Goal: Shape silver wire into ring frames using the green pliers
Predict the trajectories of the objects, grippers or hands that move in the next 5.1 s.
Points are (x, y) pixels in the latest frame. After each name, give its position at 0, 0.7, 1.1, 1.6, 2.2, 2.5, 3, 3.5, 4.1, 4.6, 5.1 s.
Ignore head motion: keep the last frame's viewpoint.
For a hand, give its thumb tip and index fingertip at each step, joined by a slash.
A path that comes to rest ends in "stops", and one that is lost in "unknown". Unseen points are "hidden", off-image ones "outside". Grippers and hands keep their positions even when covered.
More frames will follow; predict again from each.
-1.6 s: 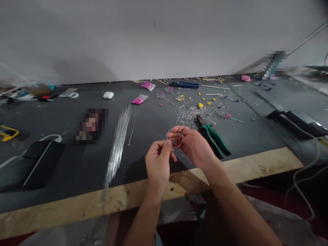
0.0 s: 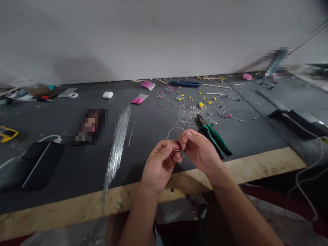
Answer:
silver wire ring: (176, 139) (186, 152) (186, 153) (183, 152) (183, 151) (184, 150) (184, 150) (182, 152) (171, 149) (169, 155) (167, 157)
left hand: (172, 145)/(174, 148) (182, 153)/(181, 159) (179, 155)/(178, 158) (177, 155)/(177, 159) (177, 155)/(177, 159) (178, 154)/(178, 157) (178, 154)/(180, 160) (175, 155)/(177, 158) (165, 153)/(166, 157) (166, 157)/(168, 162) (166, 159)/(169, 162)
right hand: (187, 132)/(185, 143) (185, 133)/(178, 150) (184, 132)/(177, 151) (185, 131)/(175, 150) (178, 135)/(174, 149) (180, 135)/(176, 147) (180, 135)/(177, 150) (183, 130)/(173, 146) (180, 135)/(174, 140) (170, 151)/(171, 155) (170, 155)/(168, 158)

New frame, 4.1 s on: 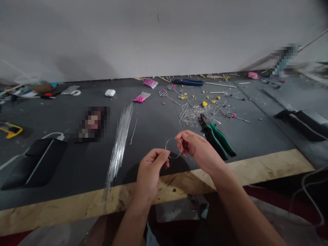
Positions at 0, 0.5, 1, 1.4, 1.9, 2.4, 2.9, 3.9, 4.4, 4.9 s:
silver wire ring: (174, 148) (171, 154) (169, 156) (169, 154) (170, 154) (171, 158) (171, 155) (167, 153) (162, 145) (161, 145)
left hand: (168, 153)/(169, 157) (168, 157)/(170, 162) (168, 159)/(171, 161) (166, 154)/(169, 155) (166, 156)/(169, 155) (166, 161)/(171, 161) (167, 158)/(169, 153) (164, 152)/(165, 154) (158, 140)/(159, 141) (127, 143)/(124, 139)
right hand: (183, 135)/(177, 139) (173, 151)/(173, 154) (172, 154)/(170, 158) (171, 150)/(170, 154) (172, 152)/(171, 155) (175, 157)/(173, 160) (175, 151)/(175, 155) (171, 152)/(169, 151) (185, 138)/(184, 139) (215, 140)/(217, 135)

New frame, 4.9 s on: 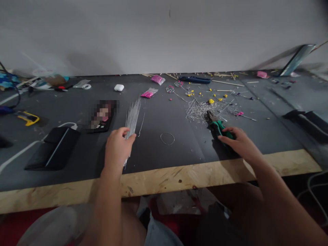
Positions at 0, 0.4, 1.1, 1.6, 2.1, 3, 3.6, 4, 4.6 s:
green-handled pliers: (220, 130) (219, 128) (224, 126) (217, 127) (208, 131) (195, 134) (192, 133) (194, 131) (188, 137)
long straight silver wire: hidden hidden (124, 135) (124, 133) (125, 120) (169, 121) (171, 115) (164, 116) (172, 117)
left hand: (135, 134)/(132, 131) (128, 136)/(126, 135) (124, 137)/(124, 137) (125, 135)/(124, 134) (130, 123)/(129, 124) (168, 121)/(163, 122) (162, 121)/(160, 122) (146, 122)/(145, 122) (155, 122)/(155, 122)
right hand: (220, 136)/(222, 132) (218, 136)/(221, 133) (223, 127)/(222, 127) (215, 130)/(214, 128) (210, 136)/(207, 132) (200, 145)/(193, 138) (191, 145)/(188, 140) (194, 142)/(189, 133) (191, 149)/(185, 139)

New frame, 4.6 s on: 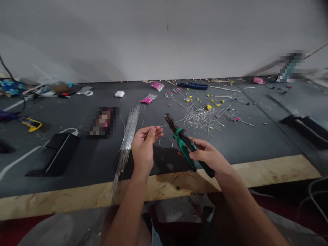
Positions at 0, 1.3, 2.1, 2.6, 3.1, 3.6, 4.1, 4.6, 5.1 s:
green-handled pliers: (186, 143) (182, 148) (180, 148) (181, 149) (180, 149) (184, 150) (196, 146) (211, 133) (209, 137)
long straight silver wire: (170, 124) (179, 128) (179, 125) (179, 127) (180, 127) (181, 128) (167, 119) (178, 132) (202, 139)
left hand: (154, 129)/(154, 129) (160, 132)/(160, 132) (159, 134)/(159, 133) (159, 135)/(159, 134) (158, 138)/(158, 136) (161, 137)/(161, 136) (146, 130)/(144, 130) (151, 139)/(151, 139) (163, 143)/(162, 144)
right hand: (189, 156)/(183, 146) (180, 157)/(176, 152) (181, 158)/(176, 156) (182, 160)/(177, 157) (182, 163)/(178, 160) (184, 164)/(179, 158) (198, 155)/(193, 151) (208, 142)/(206, 139) (199, 140)/(194, 141)

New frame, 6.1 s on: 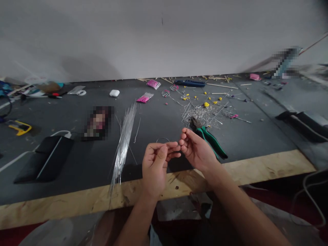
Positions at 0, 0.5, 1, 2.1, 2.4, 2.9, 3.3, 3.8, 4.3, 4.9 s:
green-handled pliers: (206, 136) (206, 136) (206, 136) (207, 133) (213, 134) (224, 133) (226, 136) stops
long straight silver wire: (184, 131) (180, 127) (187, 128) (188, 131) (188, 131) (188, 131) (186, 127) (177, 127) stops
short silver wire piece: (167, 148) (157, 142) (154, 143) (150, 143) (145, 141) (145, 143) (143, 138) (148, 141) (158, 139) (155, 138)
left hand: (166, 148)/(166, 148) (162, 145)/(163, 146) (158, 147)/(158, 148) (155, 147)/(154, 150) (151, 145)/(150, 147) (148, 148)/(150, 149) (145, 143)/(148, 142) (151, 144)/(153, 146) (160, 140)/(161, 140) (159, 141)/(158, 144)
right hand: (186, 130)/(184, 131) (182, 134)/(180, 134) (189, 130)/(187, 123) (205, 144)/(206, 132) (214, 144)/(215, 132) (224, 137)/(223, 127) (183, 146)/(182, 133) (178, 153)/(175, 139) (181, 140)/(177, 135) (174, 146)/(171, 137)

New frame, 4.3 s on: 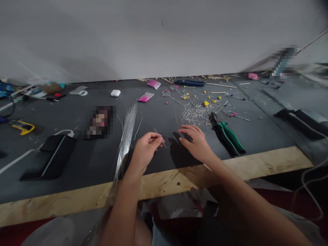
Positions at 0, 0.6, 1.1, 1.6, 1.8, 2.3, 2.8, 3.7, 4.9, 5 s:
silver wire ring: (164, 142) (164, 142) (166, 142) (165, 143) (167, 145) (174, 146) (174, 145) (174, 146) (181, 148) (182, 147)
short silver wire piece: (159, 137) (156, 136) (154, 136) (157, 141) (160, 140) (162, 147) (163, 139) (166, 138) (160, 135) (164, 136)
left hand: (162, 137)/(162, 138) (160, 138)/(160, 142) (155, 139)/(156, 137) (163, 145)/(162, 139) (163, 142)/(163, 143) (167, 149)/(168, 147) (167, 143)/(167, 143) (168, 142)/(170, 149) (163, 141)/(168, 139) (165, 141)/(170, 139)
right hand: (182, 138)/(178, 133) (175, 143)/(172, 135) (174, 145)/(172, 140) (173, 146)/(170, 139) (173, 145)/(171, 147) (183, 141)/(178, 147) (181, 141)/(176, 141) (177, 142)/(173, 142) (180, 139)/(181, 142) (180, 138)/(182, 142)

